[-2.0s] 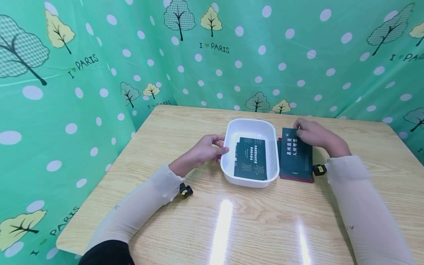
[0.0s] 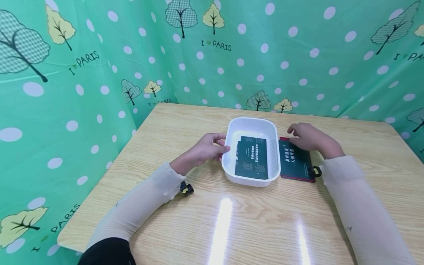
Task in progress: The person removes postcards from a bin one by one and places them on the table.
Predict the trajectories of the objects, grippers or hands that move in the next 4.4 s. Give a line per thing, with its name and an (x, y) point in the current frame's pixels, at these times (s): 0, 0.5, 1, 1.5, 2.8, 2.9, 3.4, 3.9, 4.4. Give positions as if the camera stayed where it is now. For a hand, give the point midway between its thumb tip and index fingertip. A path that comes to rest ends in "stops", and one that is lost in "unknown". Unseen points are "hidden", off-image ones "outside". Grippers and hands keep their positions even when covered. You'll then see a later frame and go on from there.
right hand: (287, 137) (272, 126) (256, 136) (249, 149) (242, 160) (242, 160) (242, 159) (243, 160) (242, 156)

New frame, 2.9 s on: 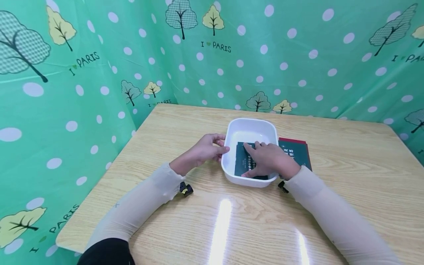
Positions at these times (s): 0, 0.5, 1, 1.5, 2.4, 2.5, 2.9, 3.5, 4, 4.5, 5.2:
dark green postcard with two lines of small bold text: (251, 160) (251, 161) (250, 161) (249, 159) (250, 159) (249, 159) (249, 158) (250, 156) (257, 148) (275, 130) (308, 117)
right hand: (242, 161) (241, 160) (242, 161) (241, 157) (242, 152) (242, 151) (241, 150) (244, 142) (257, 127) (282, 109) (322, 94)

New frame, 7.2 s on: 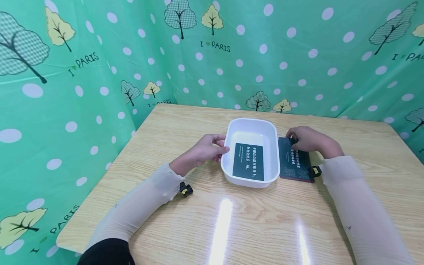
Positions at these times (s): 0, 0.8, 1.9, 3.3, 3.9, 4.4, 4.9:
right hand: (288, 144) (287, 145) (261, 131) (250, 157) (249, 158) (248, 155) (249, 147)

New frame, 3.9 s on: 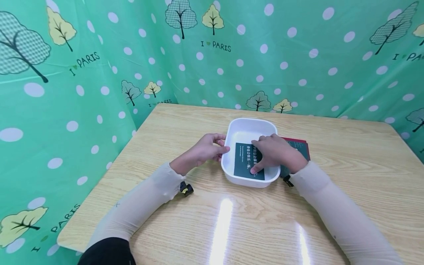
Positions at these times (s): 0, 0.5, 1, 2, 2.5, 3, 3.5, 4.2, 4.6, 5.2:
dark green postcard with two long lines of white text: (249, 160) (249, 160) (249, 156) (253, 139) (275, 118) (299, 114) (306, 126) (297, 150) (296, 155) (295, 158)
right hand: (250, 158) (249, 154) (249, 146) (262, 119) (291, 100) (318, 93) (318, 103) (297, 131) (296, 141) (294, 146)

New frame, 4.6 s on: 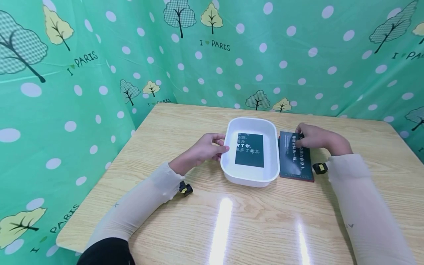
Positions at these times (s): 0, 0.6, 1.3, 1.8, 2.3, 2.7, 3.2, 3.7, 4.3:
dark green postcard with horizontal grey and white text: (250, 149) (250, 149) (250, 149) (250, 149) (250, 149) (250, 149) (250, 149) (249, 151) (247, 158)
right hand: (295, 141) (293, 145) (292, 146) (291, 143) (278, 123) (260, 129) (249, 148) (247, 161) (246, 174)

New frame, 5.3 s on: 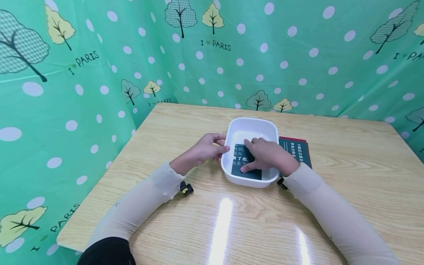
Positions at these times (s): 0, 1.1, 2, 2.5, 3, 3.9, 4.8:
dark green postcard with horizontal grey and white text: (247, 161) (247, 162) (249, 159) (250, 157) (250, 156) (278, 114) (311, 120)
right hand: (240, 156) (241, 157) (241, 154) (245, 147) (248, 138) (297, 97) (325, 92)

